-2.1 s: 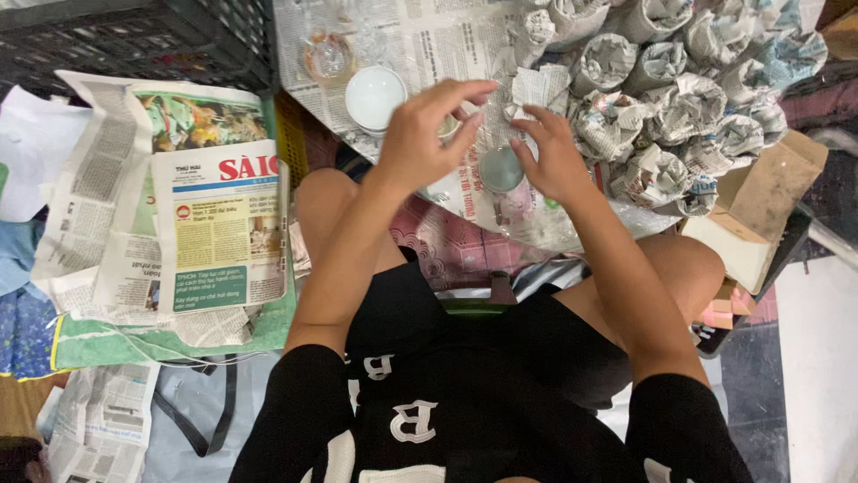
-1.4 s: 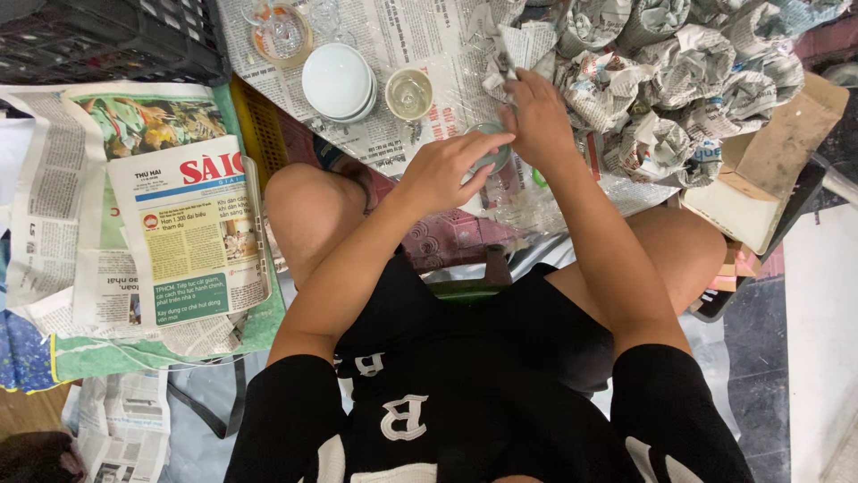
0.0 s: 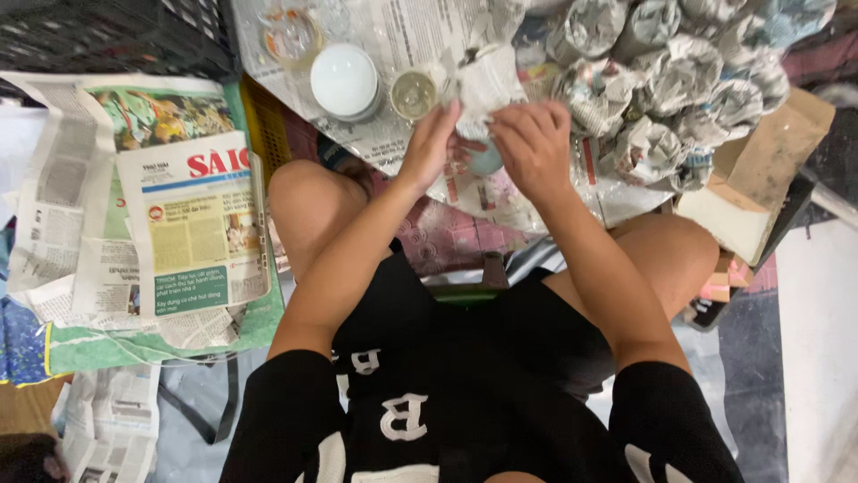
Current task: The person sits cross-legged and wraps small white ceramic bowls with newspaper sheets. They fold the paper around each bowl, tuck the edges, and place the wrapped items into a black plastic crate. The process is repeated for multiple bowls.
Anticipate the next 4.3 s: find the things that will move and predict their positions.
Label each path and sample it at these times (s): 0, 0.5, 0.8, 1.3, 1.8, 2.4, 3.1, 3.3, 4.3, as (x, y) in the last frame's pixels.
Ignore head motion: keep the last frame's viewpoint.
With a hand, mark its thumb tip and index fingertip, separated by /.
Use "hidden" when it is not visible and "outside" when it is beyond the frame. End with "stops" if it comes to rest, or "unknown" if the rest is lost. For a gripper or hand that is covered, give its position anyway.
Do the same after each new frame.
newspaper sheet with blue headlines: (488, 89) (477, 100) (475, 106) (495, 127) (499, 117) (380, 56) (452, 108) (459, 181) (475, 180)
small white dish with red pattern: hidden hidden hidden hidden hidden (488, 141) (474, 183) stops
left hand: (450, 106)/(468, 108) (449, 119)/(457, 127) (447, 120)/(459, 113) (465, 128)/(475, 122) (461, 123)/(464, 101) (333, 68)/(312, 41) (375, 76)/(373, 49) (428, 108)/(436, 94) (435, 167)/(426, 165)
right hand: (495, 131)/(494, 127) (538, 111)/(547, 77) (548, 97)/(551, 106) (538, 112)/(535, 132) (540, 106)/(539, 112) (521, 131)/(526, 120) (536, 151)/(536, 140) (512, 169)/(520, 114) (522, 139)/(517, 132)

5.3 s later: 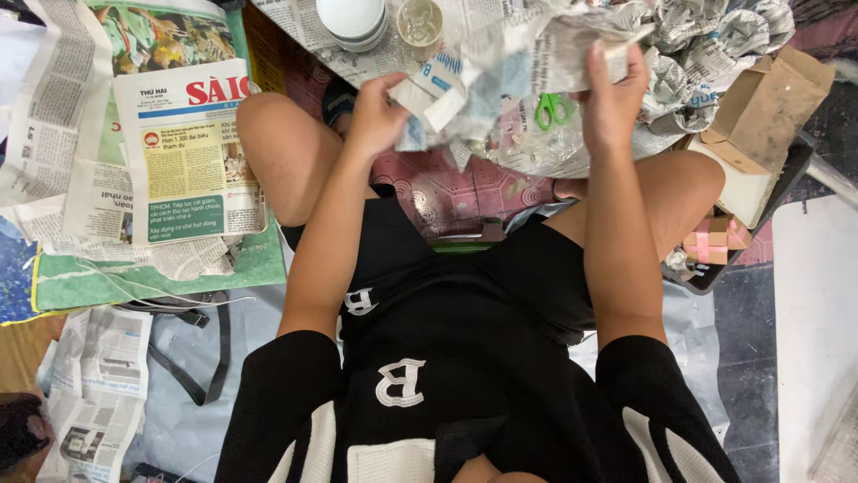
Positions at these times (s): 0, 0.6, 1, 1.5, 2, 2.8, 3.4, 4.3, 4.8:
newspaper sheet with blue headlines: (503, 83) (442, 61) (445, 120) (432, 122) (473, 90) (456, 79) (447, 79) (436, 78) (449, 78)
left hand: (411, 97)/(416, 78) (397, 71)/(400, 64) (425, 93)/(434, 75) (397, 74)/(407, 57) (437, 107)/(416, 52) (441, 121)/(435, 86) (411, 83)/(407, 69) (454, 117)/(444, 92) (434, 95)/(422, 78)
right hand: (594, 47)/(592, 48) (616, 80)/(598, 25) (521, 122)/(542, 38) (447, 177)/(470, 81) (531, 97)/(529, 80) (514, 98)/(515, 78) (501, 119)/(505, 101) (494, 96)/(490, 82) (484, 120)/(488, 97)

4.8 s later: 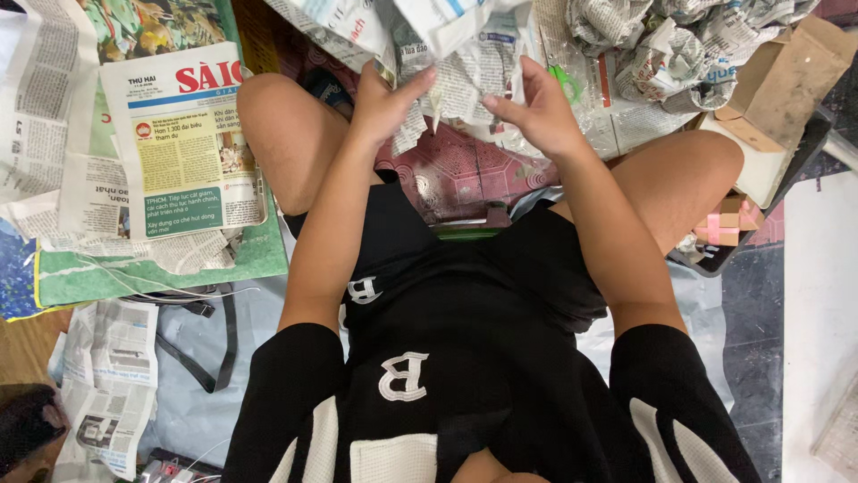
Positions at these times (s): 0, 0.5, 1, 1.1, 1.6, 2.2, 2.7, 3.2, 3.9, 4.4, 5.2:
newspaper sheet with blue headlines: (449, 56) (452, 68) (465, 83) (464, 80) (462, 86) (488, 101) (492, 126) (496, 128) (482, 147) (477, 83) (472, 65)
left hand: (433, 74)/(421, 56) (443, 95)/(435, 78) (405, 53)/(410, 58) (404, 53)/(410, 60) (391, 41)/(396, 37) (427, 95)/(426, 77) (398, 99)/(424, 102) (476, 134)/(474, 97) (469, 121)/(451, 127) (441, 67)/(447, 67) (445, 65)/(432, 26)
right hand: (486, 101)/(490, 76) (498, 99)/(524, 38) (527, 82)/(529, 63) (538, 77)/(534, 48) (521, 81)/(521, 75) (545, 73)/(546, 53) (549, 68)/(554, 44) (504, 110)/(536, 43) (507, 97)/(532, 47) (506, 80)/(507, 65) (495, 93)/(494, 79)

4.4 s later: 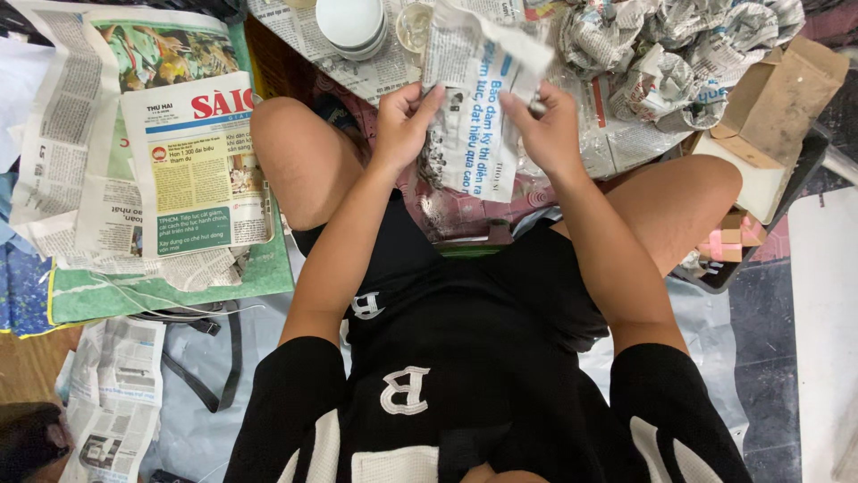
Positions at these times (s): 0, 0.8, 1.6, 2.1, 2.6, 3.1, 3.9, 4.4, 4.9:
newspaper sheet with blue headlines: (476, 105) (471, 88) (502, 110) (490, 122) (463, 85) (451, 106) (476, 118) (493, 110) (473, 131)
left hand: (441, 90)/(448, 91) (445, 89)/(432, 53) (462, 137)/(478, 100) (446, 98)/(462, 81) (422, 86)/(428, 76) (411, 67)/(392, 35) (455, 101)/(449, 81) (467, 117)/(462, 112) (441, 108)/(449, 84)
right hand: (503, 101)/(505, 87) (493, 114)/(492, 101) (521, 88)/(520, 77) (549, 69)/(526, 67) (497, 98)/(501, 84) (480, 118)/(478, 107) (489, 100)/(494, 87) (513, 82)/(517, 68) (518, 132)/(488, 130)

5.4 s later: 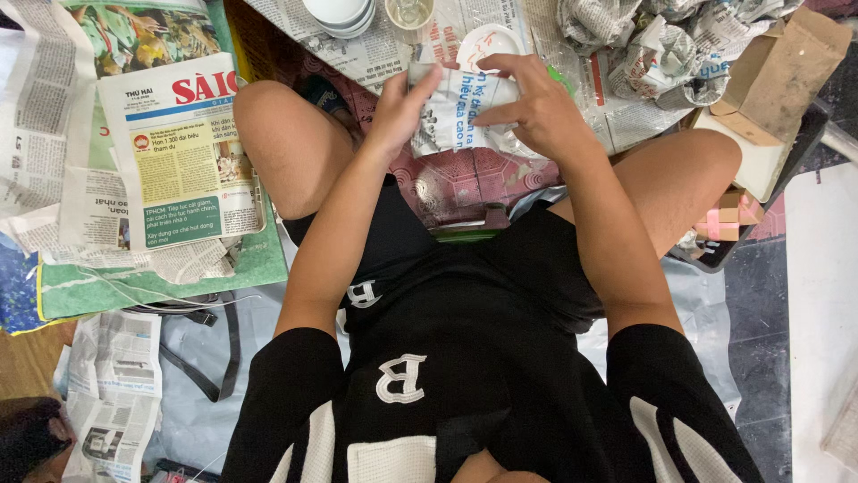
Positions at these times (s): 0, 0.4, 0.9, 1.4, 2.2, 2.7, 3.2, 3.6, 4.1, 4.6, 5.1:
newspaper sheet with blue headlines: (463, 110) (471, 116) (468, 115) (466, 124) (465, 101) (467, 57) (469, 80) (471, 94) (470, 99) (484, 101) (478, 94)
left hand: (427, 64)/(451, 76) (453, 85)/(466, 80) (458, 92)/(461, 78) (435, 88)/(432, 77) (420, 54)/(428, 51) (441, 65)/(438, 57) (436, 84)/(445, 70) (431, 84)/(442, 93) (480, 121)/(467, 84) (475, 135)/(469, 114) (461, 95)/(455, 62)
right hand: (502, 117)/(471, 122) (495, 121)/(506, 112) (489, 103)/(491, 87) (498, 112)/(502, 100) (498, 94)/(499, 91) (500, 65)/(511, 55) (512, 78)/(503, 62) (511, 75)/(501, 48) (477, 100)/(476, 75) (506, 59)/(502, 53) (491, 75)/(483, 67)

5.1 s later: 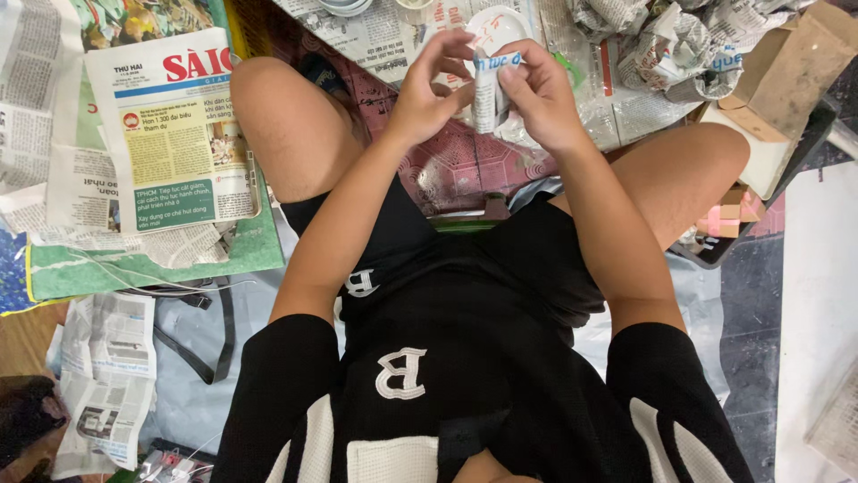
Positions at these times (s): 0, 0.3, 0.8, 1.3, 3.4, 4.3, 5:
newspaper sheet with blue headlines: (491, 89) (474, 89) (483, 89) (469, 79) hidden hidden hidden
slim newspaper-wrapped bundle: outside outside outside outside outside outside (497, 30)
left hand: (474, 89)/(468, 56) (466, 81)/(479, 58) (475, 87)/(481, 76) (466, 82)/(463, 73) outside (499, 44)/outside (501, 65)/outside
right hand: (504, 69)/(496, 62) (481, 75)/(478, 65) (482, 95)/(486, 77) (486, 81)/(484, 85) (384, 104)/(368, 93) outside (502, 51)/(537, 2)

